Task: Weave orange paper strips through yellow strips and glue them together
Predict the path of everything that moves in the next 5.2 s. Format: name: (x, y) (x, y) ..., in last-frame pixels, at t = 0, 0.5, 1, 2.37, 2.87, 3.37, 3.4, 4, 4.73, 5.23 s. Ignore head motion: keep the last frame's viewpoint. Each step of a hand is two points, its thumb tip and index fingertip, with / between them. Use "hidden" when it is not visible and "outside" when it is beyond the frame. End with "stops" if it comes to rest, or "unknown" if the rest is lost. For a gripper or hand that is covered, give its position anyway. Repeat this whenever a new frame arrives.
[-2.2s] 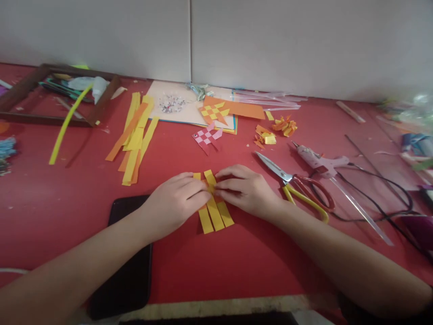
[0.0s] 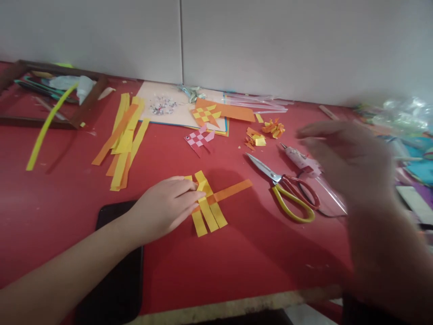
pink hot glue gun: (302, 162) (306, 164) (307, 196) (236, 200) (263, 209) (289, 218) (291, 219) (278, 211) stops
left hand: (197, 201)/(203, 197) (197, 198)/(204, 195) (194, 197)/(202, 196) (196, 196)/(202, 196) (187, 195)/(201, 197) (179, 197)/(199, 189) (180, 197)/(199, 194) (186, 199)/(200, 200) (194, 202)/(202, 200) (194, 206)/(200, 203)
right hand: (302, 145)/(298, 138) (321, 162)/(307, 154) (292, 210)/(281, 193) (254, 200)/(253, 203) unknown

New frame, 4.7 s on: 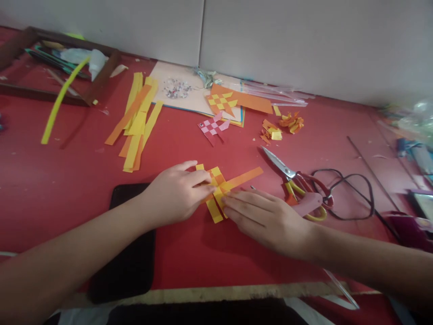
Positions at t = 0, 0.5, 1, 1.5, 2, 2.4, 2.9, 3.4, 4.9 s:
pink hot glue gun: (302, 207) (302, 207) (302, 207) (284, 214) (273, 197) (263, 182) (261, 181) (259, 175) hidden
left hand: (206, 190)/(213, 189) (206, 194)/(211, 191) (200, 191)/(218, 192) (202, 187)/(215, 179) (206, 189)/(212, 181) stops
right hand: (241, 218)/(224, 214) (235, 216)/(223, 211) (317, 196)/(292, 192) (301, 205)/(277, 199) unknown

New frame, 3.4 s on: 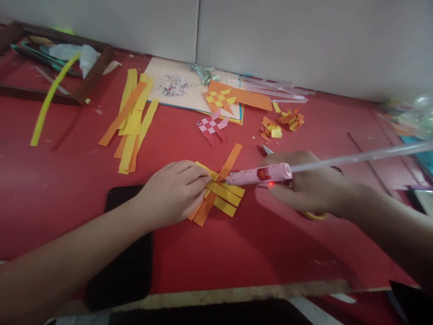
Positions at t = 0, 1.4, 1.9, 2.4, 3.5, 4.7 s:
pink hot glue gun: (260, 175) hidden hidden (295, 160) (304, 161) (304, 161)
left hand: (205, 191)/(211, 182) (203, 192)/(211, 183) (206, 193)/(210, 181) (200, 195)/(218, 179) (199, 189)/(217, 171) (197, 189)/(219, 177)

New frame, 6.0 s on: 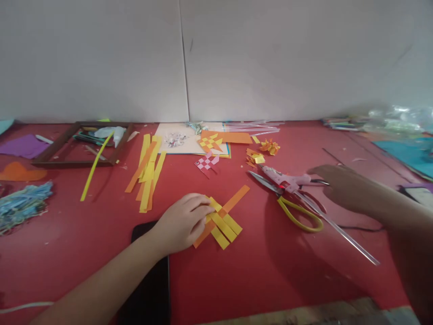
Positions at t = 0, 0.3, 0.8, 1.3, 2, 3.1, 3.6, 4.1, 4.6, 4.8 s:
pink hot glue gun: (284, 181) (286, 181) (311, 176) (286, 192) (250, 215) (291, 180) stops
left hand: (204, 218)/(216, 211) (206, 217)/(215, 209) (206, 219)/(213, 210) (206, 215)/(213, 210) (207, 216)/(213, 209) (206, 214)/(213, 208) (205, 215)/(213, 209) (206, 219)/(212, 207) (210, 220)/(210, 208) (215, 223)/(210, 210)
right hand: (323, 180)/(305, 173) (315, 184)/(294, 175) (299, 180)/(295, 171) unknown

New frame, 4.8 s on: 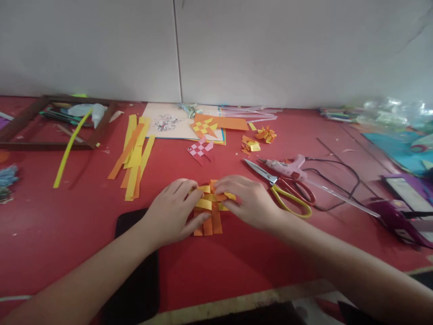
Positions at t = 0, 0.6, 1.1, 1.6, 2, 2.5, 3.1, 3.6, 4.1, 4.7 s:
left hand: (207, 212)/(202, 198) (200, 203)/(207, 190) (199, 202)/(206, 187) (199, 203)/(209, 188) (198, 203)/(208, 189) (199, 204)/(208, 188) (199, 203)/(208, 188) (199, 203)/(208, 188) stops
right hand: (224, 195)/(215, 195) (222, 211)/(212, 213) (222, 214)/(214, 214) (223, 214)/(212, 215) (222, 216)/(212, 217) (222, 221)/(214, 220) (218, 226)/(213, 221) (216, 203)/(214, 194) (217, 200)/(212, 194) (216, 201)/(211, 196)

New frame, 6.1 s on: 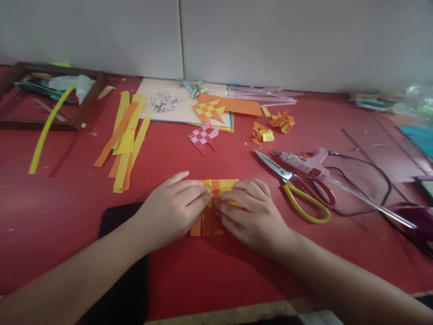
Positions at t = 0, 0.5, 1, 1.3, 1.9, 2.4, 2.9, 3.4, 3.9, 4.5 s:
left hand: (201, 201)/(211, 197) (206, 207)/(209, 201) (206, 207)/(210, 199) (206, 207)/(210, 200) (206, 207)/(210, 200) (206, 207)/(208, 201) (195, 198)/(203, 180) (202, 210)/(214, 196) (203, 207)/(217, 192) (203, 208)/(218, 193)
right hand: (222, 209)/(217, 207) (222, 209)/(219, 210) (224, 212)/(218, 209) (225, 208)/(221, 209) (223, 206)/(214, 202) (225, 207)/(212, 192) (241, 196)/(234, 181) (236, 205)/(231, 195) (234, 198)/(222, 191) (238, 205)/(223, 186)

